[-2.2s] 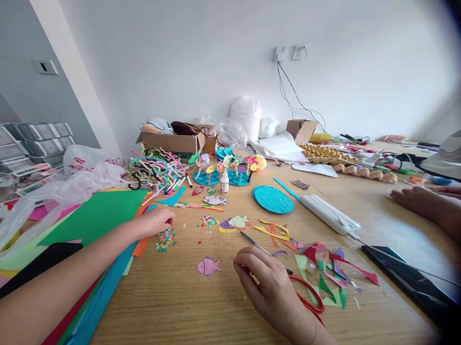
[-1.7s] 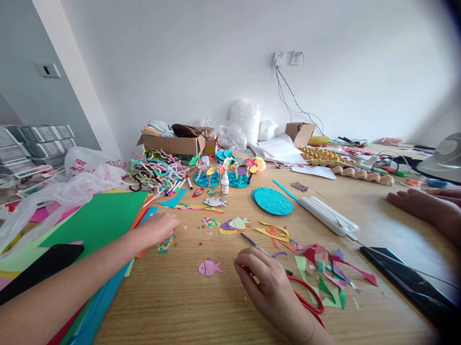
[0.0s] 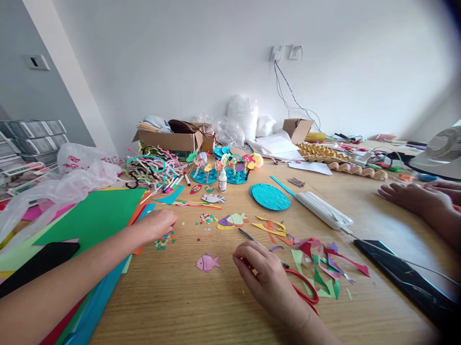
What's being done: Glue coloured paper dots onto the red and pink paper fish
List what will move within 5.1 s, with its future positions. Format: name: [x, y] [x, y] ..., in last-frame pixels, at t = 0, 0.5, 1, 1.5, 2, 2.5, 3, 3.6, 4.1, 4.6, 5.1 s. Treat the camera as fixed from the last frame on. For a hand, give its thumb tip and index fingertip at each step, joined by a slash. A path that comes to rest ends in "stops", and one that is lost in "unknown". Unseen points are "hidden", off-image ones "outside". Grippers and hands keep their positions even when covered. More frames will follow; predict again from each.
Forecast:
green paper dot: hidden hidden hidden [186, 225] [204, 235] [207, 238] [209, 241] [208, 242] [211, 248] [207, 255] [205, 256]
left hand: [174, 229]/[170, 228] [175, 229]/[172, 227] [169, 227]/[170, 231] [183, 224]/[182, 228] [203, 238]/[201, 241] [205, 241]/[204, 244] [206, 241]/[205, 246] [202, 242]/[202, 248] [187, 254]/[194, 264] [185, 268]/[205, 271] [185, 269]/[204, 270]
right hand: [238, 257]/[235, 265] [240, 257]/[236, 265] [239, 257]/[236, 265] [233, 252]/[231, 259] [211, 236]/[208, 238] [214, 240]/[211, 245] [214, 241]/[211, 244] [215, 244]/[211, 247] [217, 247]/[213, 251] [214, 253]/[211, 258] [210, 255]/[207, 258]

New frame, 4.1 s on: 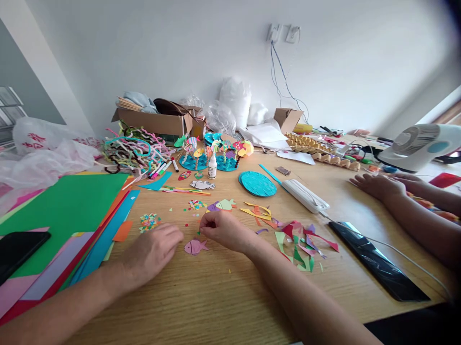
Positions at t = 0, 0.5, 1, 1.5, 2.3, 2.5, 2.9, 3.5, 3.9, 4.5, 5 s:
green paper dot: [200, 232] [194, 239] [192, 240] hidden hidden hidden [192, 241] hidden hidden [191, 241] [191, 241]
left hand: [175, 239]/[182, 249] [172, 253]/[193, 254] [172, 253]/[192, 253] [172, 253]/[192, 253] [171, 254]/[193, 253] [171, 254]/[193, 253] [171, 255]/[193, 254] [168, 255]/[190, 257] stops
right hand: [205, 231]/[202, 236] [202, 237]/[199, 241] [198, 239]/[195, 242] [199, 239]/[196, 243] [198, 241]/[197, 242] [198, 241]/[197, 241] [200, 238]/[195, 243] [200, 242]/[193, 246] stops

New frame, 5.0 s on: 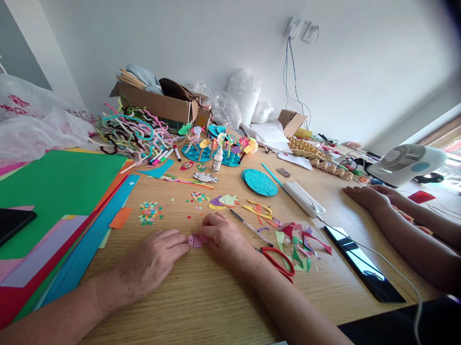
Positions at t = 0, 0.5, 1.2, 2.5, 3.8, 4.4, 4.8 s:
left hand: [170, 249]/[193, 251] [172, 247]/[194, 250] [173, 247]/[194, 250] [172, 248]/[195, 250] [153, 218]/[171, 220] [155, 201]/[154, 199] [148, 210]/[151, 214]
right hand: [201, 236]/[193, 240] [203, 234]/[196, 238] [204, 235]/[194, 239] [204, 235]/[196, 239] [218, 222]/[205, 224] stops

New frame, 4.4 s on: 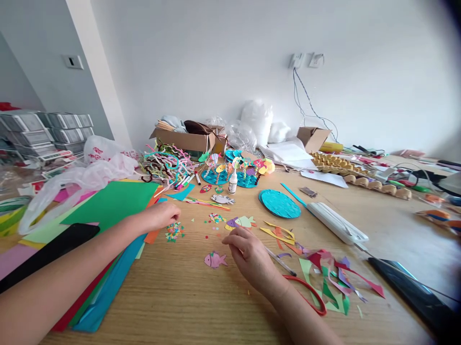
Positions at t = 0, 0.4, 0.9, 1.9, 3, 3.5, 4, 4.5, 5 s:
red-orange paper dot: hidden hidden hidden [182, 232] [190, 228] [207, 241] [211, 249] [215, 255] [212, 256]
left hand: [179, 221]/[178, 219] [173, 228]/[175, 232] [179, 232]/[183, 236] [176, 230]/[177, 236] [187, 225]/[187, 231] [204, 238]/[202, 244] [208, 244]/[208, 250] [196, 259]/[211, 267] [195, 262]/[212, 266]
right hand: [234, 244]/[221, 246] [234, 243]/[222, 246] [234, 243]/[222, 245] [232, 245]/[220, 248] [231, 244]/[220, 244] [213, 245]/[211, 247] [217, 251]/[214, 256] [218, 259]/[216, 262] [212, 261]/[215, 263]

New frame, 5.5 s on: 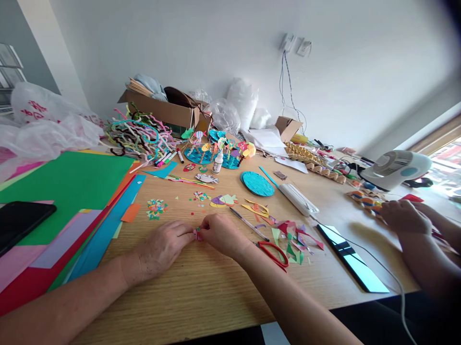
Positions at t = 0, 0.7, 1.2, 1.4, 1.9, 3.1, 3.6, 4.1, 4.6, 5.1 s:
left hand: [187, 238]/[200, 239] [185, 237]/[198, 239] [186, 238]/[202, 239] [186, 237]/[198, 240] [187, 238]/[200, 239] [186, 235]/[199, 239] [187, 237]/[200, 240] [187, 236]/[199, 239] [184, 237]/[199, 239] [166, 211]/[175, 215]
right hand: [201, 234]/[200, 237] [199, 233]/[201, 233] [208, 229]/[202, 234] [206, 232]/[198, 235] [204, 231]/[198, 234] [203, 229]/[195, 231] [204, 230]/[196, 233] [202, 232]/[195, 235] [204, 232]/[197, 236] [215, 211]/[212, 214]

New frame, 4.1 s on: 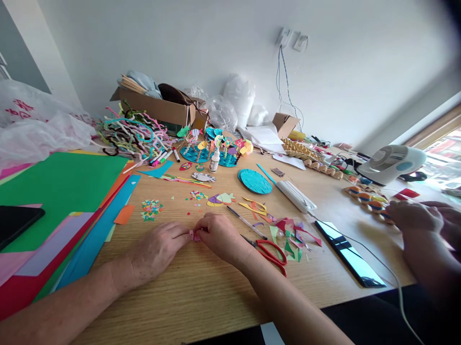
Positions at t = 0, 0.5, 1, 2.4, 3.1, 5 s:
left hand: [183, 237]/[195, 239] [179, 238]/[195, 240] [160, 212]/[170, 216] [137, 216]/[145, 221] [141, 212]/[142, 220] [150, 214]/[150, 223]
right hand: [199, 232]/[192, 235] [201, 233]/[193, 237] [211, 210]/[208, 214] [220, 212]/[218, 217] [219, 211]/[217, 216] [218, 213]/[216, 219]

